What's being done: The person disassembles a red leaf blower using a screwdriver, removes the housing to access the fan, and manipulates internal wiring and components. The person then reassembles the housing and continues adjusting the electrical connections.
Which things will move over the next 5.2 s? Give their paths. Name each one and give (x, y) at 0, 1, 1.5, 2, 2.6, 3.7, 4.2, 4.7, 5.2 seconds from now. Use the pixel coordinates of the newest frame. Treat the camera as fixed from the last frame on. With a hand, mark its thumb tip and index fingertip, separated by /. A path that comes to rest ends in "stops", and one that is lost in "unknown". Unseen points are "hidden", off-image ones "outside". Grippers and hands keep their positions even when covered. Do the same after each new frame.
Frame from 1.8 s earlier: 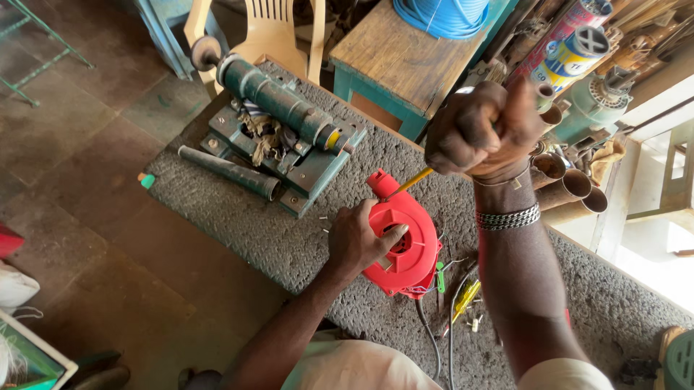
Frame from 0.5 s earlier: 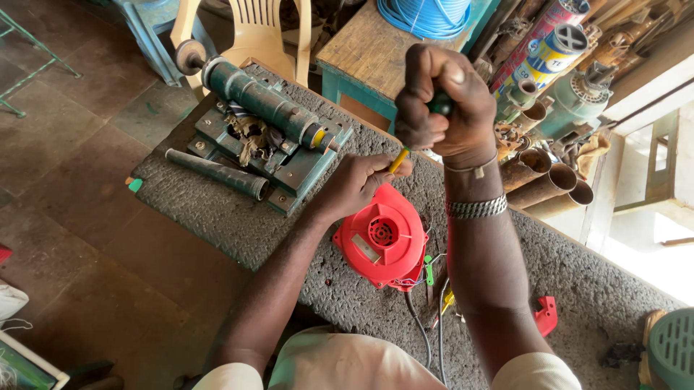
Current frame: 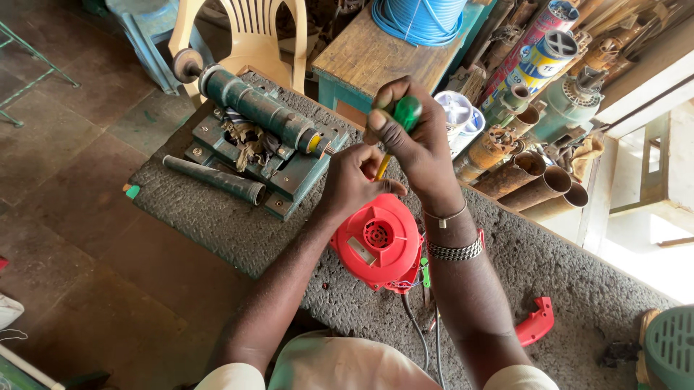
green-handled screwdriver with yellow shaft: (390, 152) (417, 152) (503, 180) (519, 185) (470, 225) (421, 287) (430, 257) (441, 249) (454, 239)
red blower housing cover: (377, 234) (377, 234) (377, 234) (377, 234) (389, 215) (390, 216) (388, 220) (403, 223) (394, 215)
red blower body: (386, 257) (386, 257) (386, 257) (386, 257) (395, 235) (396, 234) (392, 238) (418, 250) (398, 232)
small silver screw: hidden hidden (375, 179) (347, 189) (311, 202) stops
left hand: (403, 192)/(374, 172) (372, 195)/(366, 193) (374, 189)/(372, 189) (311, 195)/(309, 196) (390, 282)/(385, 218) (401, 270)/(384, 219) (401, 275)/(387, 229) (428, 287)/(420, 240) (396, 267)/(388, 220)
right hand: (374, 117)/(381, 111) (395, 170)/(400, 163) (450, 180)/(458, 171) (468, 196)/(475, 186) (443, 229)/(470, 202) (415, 292)/(418, 273) (411, 270)/(425, 252) unknown

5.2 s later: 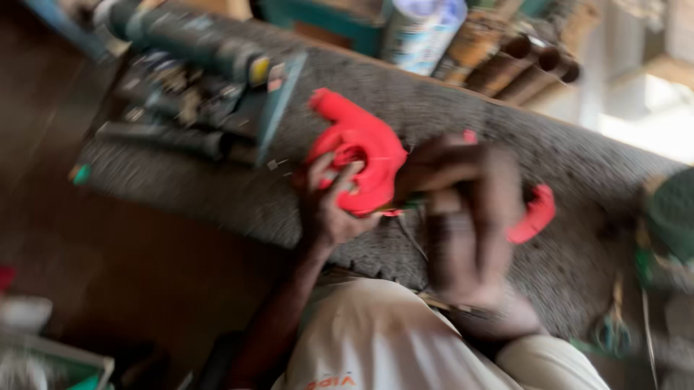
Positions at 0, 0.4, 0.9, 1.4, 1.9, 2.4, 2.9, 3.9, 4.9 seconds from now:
green-handled screwdriver with yellow shaft: (410, 203) (378, 198) (374, 214) (384, 206) (360, 224) (382, 210) (375, 220) (379, 186) (370, 228)
red blower housing cover: (356, 158) (344, 158) (341, 160) (341, 158) (344, 158) (343, 158) (341, 160) (341, 153) (344, 158)
red blower body: (363, 177) (348, 179) (350, 181) (352, 181) (353, 180) (355, 179) (354, 182) (354, 172) (355, 178)
left hand: (376, 208)/(352, 163) (371, 205)/(350, 155) (366, 205)/(344, 153) (368, 204)/(344, 154) (366, 207)/(347, 156) (366, 204)/(344, 154) (368, 201)/(344, 149) (367, 198)/(343, 147) (366, 206)/(345, 155)
right hand: (435, 183)/(421, 169) (472, 171)/(438, 162) (433, 219)/(409, 182) (437, 136)/(405, 153) (427, 168)/(410, 171) (430, 202)/(412, 175) (458, 157)/(420, 164) (399, 153)/(424, 121) (402, 250)/(425, 207)

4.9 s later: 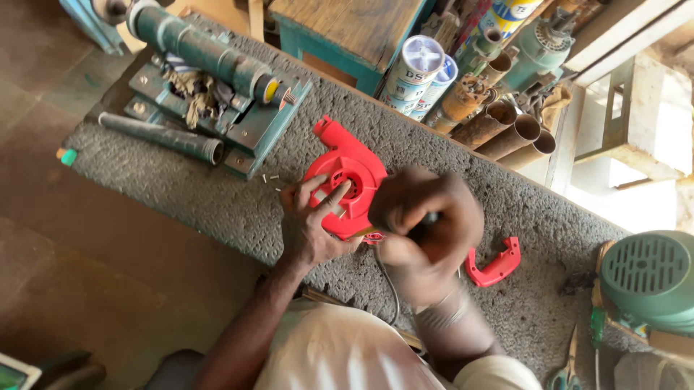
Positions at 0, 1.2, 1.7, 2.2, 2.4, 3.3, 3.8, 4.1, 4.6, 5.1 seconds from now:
green-handled screwdriver with yellow shaft: (371, 230) (388, 212) (390, 215) (391, 214) (389, 224) (450, 207) (518, 252) (516, 272) stops
red blower housing cover: (346, 185) (348, 182) (346, 183) (351, 177) (351, 177) (351, 177) (351, 177) (351, 177) (348, 171) (323, 180)
red blower body: (352, 205) (355, 202) (354, 202) (358, 196) (358, 196) (358, 196) (358, 196) (358, 196) (351, 190) (328, 195)
small silver screw: hidden hidden hidden hidden hidden (356, 234) (277, 183) (263, 180) (272, 191) (272, 191)
left hand: (357, 235)/(346, 184) (360, 235)/(346, 181) (357, 243)/(348, 187) (382, 238)/(367, 220) (383, 240)/(364, 220) (355, 238)/(355, 232) (278, 189)/(275, 187) (265, 177)/(262, 174) (338, 233)/(316, 155) (333, 232)/(319, 154)
right hand: (397, 246)/(416, 222) (403, 229)/(416, 172) (432, 208)/(418, 190) (395, 240)/(398, 191) (370, 239)/(381, 211) (412, 215)/(416, 190) (502, 257)/(516, 260) (507, 273)/(520, 270) (345, 237)/(350, 153) (334, 231)/(333, 162)

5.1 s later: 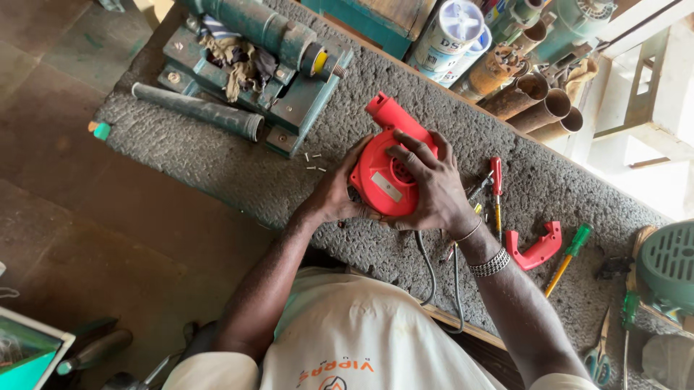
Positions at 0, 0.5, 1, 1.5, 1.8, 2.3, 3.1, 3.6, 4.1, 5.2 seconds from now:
red blower housing cover: (398, 170) (402, 171) (404, 170) (407, 168) (407, 167) (407, 168) (399, 172) (399, 172) (400, 173) (445, 157)
left hand: (381, 218)/(368, 133) (385, 219)/(369, 133) (382, 221)/(368, 132) (383, 219)/(373, 134) (382, 221)/(371, 133) (381, 224)/(371, 134) (372, 108)/(376, 108) (371, 103)/(376, 112) (369, 107)/(376, 118) (360, 108)/(372, 94)
right hand: (384, 218)/(390, 145) (392, 219)/(393, 148) (392, 220)/(393, 148) (391, 219)/(391, 149) (390, 220)/(391, 149) (396, 220)/(394, 149) (389, 221)/(391, 152) (386, 223)/(390, 154) (387, 222)/(391, 153) (430, 216)/(444, 133)

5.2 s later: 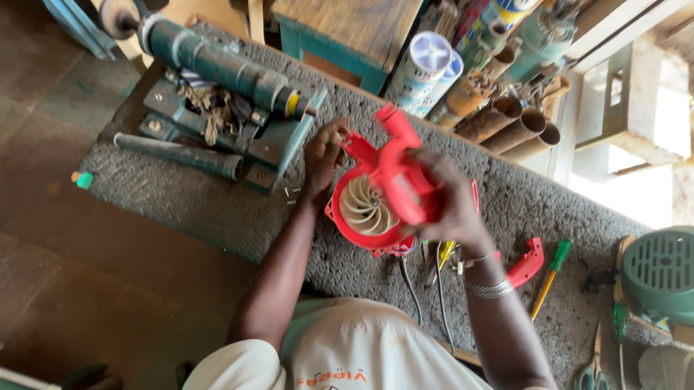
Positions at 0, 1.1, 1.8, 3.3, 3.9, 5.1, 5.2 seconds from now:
red blower housing cover: (410, 179) (189, 207) (194, 205) (197, 192) stops
red blower body: (371, 206) (366, 188) stops
cream fan impeller: (369, 204) (369, 204) (369, 204) (364, 189) stops
left hand: (335, 135)/(345, 121) (166, 226)/(163, 206) (177, 219)/(170, 229) (391, 232)/(371, 190) (361, 204)/(350, 190) (374, 209)/(357, 162) (376, 209)/(358, 164)
right hand: (405, 235)/(412, 154) (426, 175)/(425, 160) (423, 198)/(421, 189) (387, 233)/(413, 182) stops

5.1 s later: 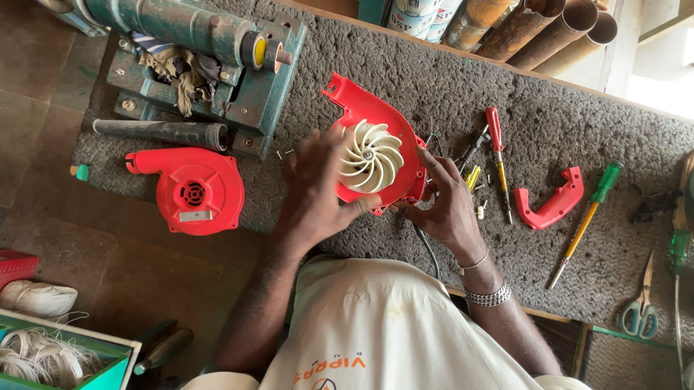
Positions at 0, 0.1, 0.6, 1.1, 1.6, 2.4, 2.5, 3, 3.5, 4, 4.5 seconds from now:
red blower body: (371, 156) (371, 156) (365, 154) (370, 128) (370, 128) (370, 128) (370, 128) (370, 128) (362, 139) stops
cream fan impeller: (368, 155) (368, 156) (364, 140) (364, 140) (364, 140) (364, 140) (364, 140) (364, 140) (359, 141) stops
left hand: (370, 191)/(342, 139) (372, 191)/(343, 143) (311, 159)/(298, 160) (304, 187)/(300, 184) (309, 190)/(306, 190) (335, 300)/(325, 295) (335, 309)/(326, 302) (357, 246)/(348, 245) (356, 150)/(349, 139) (356, 144)/(347, 143) (347, 141)/(343, 137)
right hand: (393, 210)/(420, 145) (393, 210)/(419, 144) (391, 210)/(428, 144) (404, 219)/(417, 183) (407, 219)/(415, 188) (399, 266)/(395, 254) (396, 277)/(391, 270) (414, 240)/(409, 226) (380, 170)/(379, 144) (377, 169)/(378, 147) (377, 163)/(377, 143)

